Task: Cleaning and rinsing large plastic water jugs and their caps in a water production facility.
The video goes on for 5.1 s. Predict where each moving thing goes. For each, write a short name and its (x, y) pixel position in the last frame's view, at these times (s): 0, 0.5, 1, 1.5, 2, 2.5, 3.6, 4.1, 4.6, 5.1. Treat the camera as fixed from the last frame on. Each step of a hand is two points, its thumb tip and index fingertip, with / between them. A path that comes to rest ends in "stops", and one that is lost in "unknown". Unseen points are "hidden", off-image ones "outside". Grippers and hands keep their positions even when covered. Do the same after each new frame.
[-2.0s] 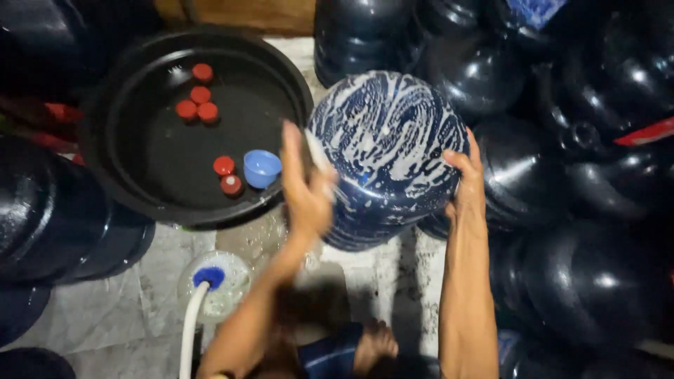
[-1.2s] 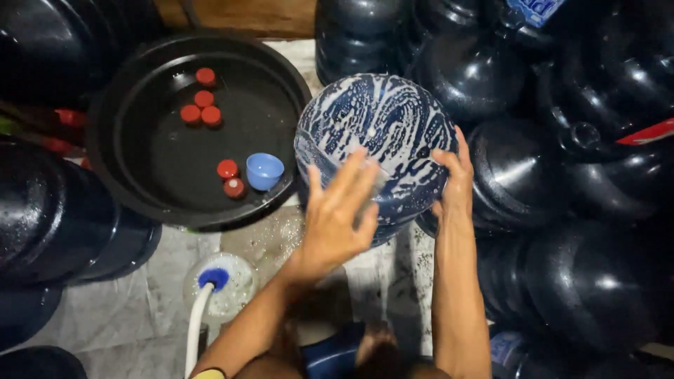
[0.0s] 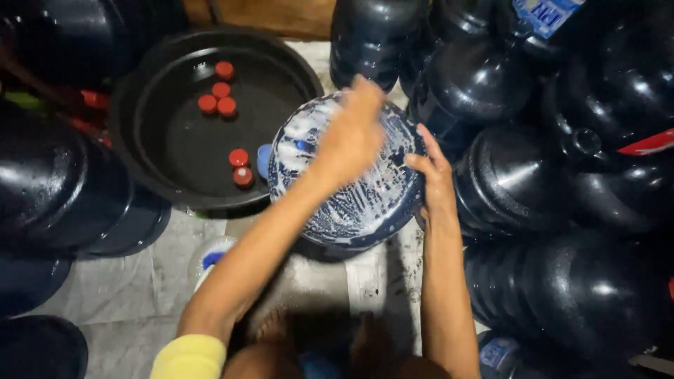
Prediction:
large blue water jug: (348, 175) (360, 164) (379, 176) (388, 168) (385, 167) (382, 148) (376, 157) (369, 170) (342, 189) (288, 243)
small hand scrub brush: (356, 111) (381, 197) (319, 114) (315, 164) (302, 151) (369, 191) (296, 145) (301, 155) (248, 179) (192, 231)
left hand: (381, 140)/(379, 101) (368, 202)/(385, 161) (328, 133)/(320, 91) (335, 175)/(304, 143) (327, 172)/(289, 137) (366, 194)/(375, 155) (316, 164)/(286, 133) (324, 170)/(302, 131) (284, 187)/(247, 150) (205, 242)/(194, 210)
right hand: (407, 161)/(420, 132) (428, 149)/(442, 128) (438, 171)/(457, 154) (449, 157)/(469, 141) (443, 158)/(465, 142) (440, 155)/(468, 145) (440, 154)/(457, 140) (403, 185)/(449, 183) (424, 200)/(426, 177) (390, 224)/(371, 223)

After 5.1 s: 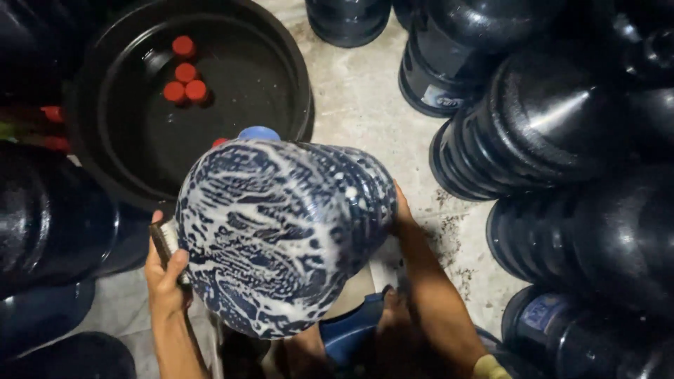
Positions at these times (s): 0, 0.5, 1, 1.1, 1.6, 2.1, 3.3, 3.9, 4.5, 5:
large blue water jug: (284, 232) (324, 238) (391, 213) (386, 208) (382, 209) (391, 226) (381, 214) (367, 213) (347, 221) (312, 210)
small hand scrub brush: (168, 247) (187, 210) (239, 262) (227, 267) (232, 273) (319, 174) (344, 261) (330, 171) hidden hidden
left hand: (185, 257)/(166, 222) (199, 229)/(182, 206) (239, 259)/(235, 241) (234, 274)/(229, 260) (239, 274)/(239, 260) (322, 179)/(320, 164) (360, 260)/(336, 229) (340, 191)/(335, 158) (346, 199)/(333, 148) (348, 242)/(344, 206)
right hand: (401, 183)/(378, 185) (474, 161)/(465, 156) (532, 187)/(550, 165) (511, 178)/(527, 159) (514, 169)/(516, 156) (513, 183)/(526, 169) (513, 172)/(524, 168) (497, 183)/(510, 167) (439, 187)/(461, 174) (349, 188)/(371, 166)

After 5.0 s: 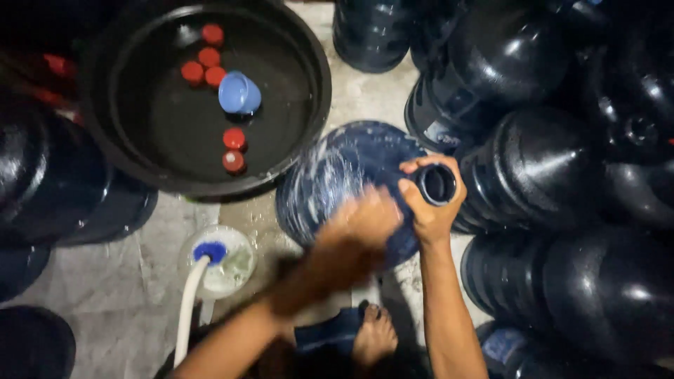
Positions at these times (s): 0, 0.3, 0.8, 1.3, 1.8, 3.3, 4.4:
large blue water jug: (358, 192) (360, 188) (379, 197) (362, 188) (364, 183) (367, 160) (372, 129)
left hand: (379, 228)/(389, 193) (367, 236)/(374, 199) (360, 236)/(357, 202) (365, 212)/(366, 172) (371, 233)/(385, 209) (237, 113)/(233, 113) (234, 127)/(238, 117)
right hand: (398, 178)/(420, 164) (389, 189)/(409, 170) (353, 207)/(366, 180) (387, 159)/(415, 147) (385, 148)/(398, 139) (398, 125)/(419, 108) (375, 67)/(392, 48)

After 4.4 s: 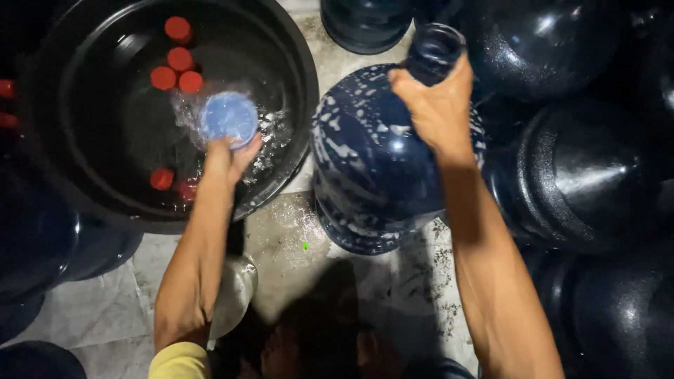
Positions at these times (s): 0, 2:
large blue water jug: (392, 153) (383, 176)
left hand: (234, 139)/(238, 126) (369, 82)/(375, 68)
right hand: (393, 77)/(416, 52) (352, 109)/(394, 74)

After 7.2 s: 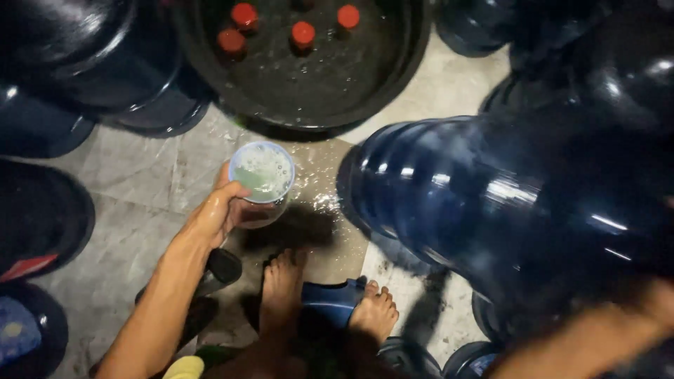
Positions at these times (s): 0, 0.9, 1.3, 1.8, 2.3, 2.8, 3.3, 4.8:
large blue water jug: hidden (526, 199) (529, 196) (532, 192) (501, 206) (483, 169) (478, 164) (472, 176)
light blue plastic cup: (261, 174) (647, 109) (670, 103) outside outside (197, 225) (131, 198) (277, 187)
long white brush with blue head: hidden (375, 299) (375, 299) (375, 299) (375, 299) (375, 299) (215, 272) (318, 232)
left hand: (248, 194)/(248, 155) (631, 133)/(611, 53) (651, 125)/outside outside (627, 173)/outside (184, 234)/(193, 234) (133, 216)/(142, 209) (282, 201)/(262, 183)

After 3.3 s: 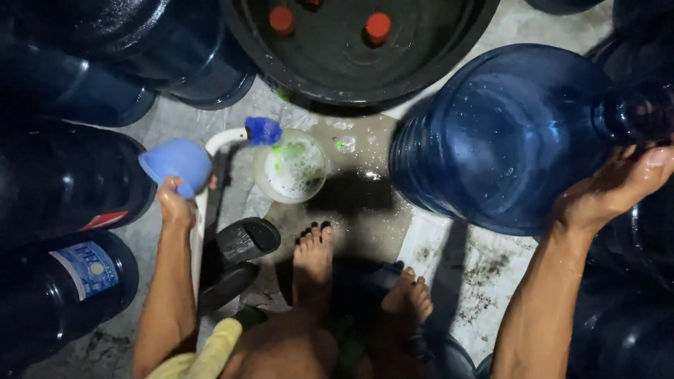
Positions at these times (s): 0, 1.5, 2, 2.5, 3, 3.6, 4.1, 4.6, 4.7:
large blue water jug: (511, 137) (502, 150) (501, 143) (511, 147) (539, 156) (559, 177) (569, 168) stops
light blue plastic cup: (177, 166) (307, 163) (286, 157) (280, 161) (380, 149) outside outside outside outside
long white brush with blue head: (199, 221) (314, 196) stops
left hand: (178, 183)/(186, 177) (311, 177)/(293, 159) (307, 174)/(305, 168) (271, 195)/(281, 191) (344, 194)/(360, 186) (635, 108)/(638, 110) (657, 69)/(633, 78) outside/(661, 59) outside/(662, 56)
right hand: (660, 162)/(664, 117) (640, 167)/(655, 122) (643, 158)/(658, 119) (651, 160)/(646, 120) outside outside outside outside outside

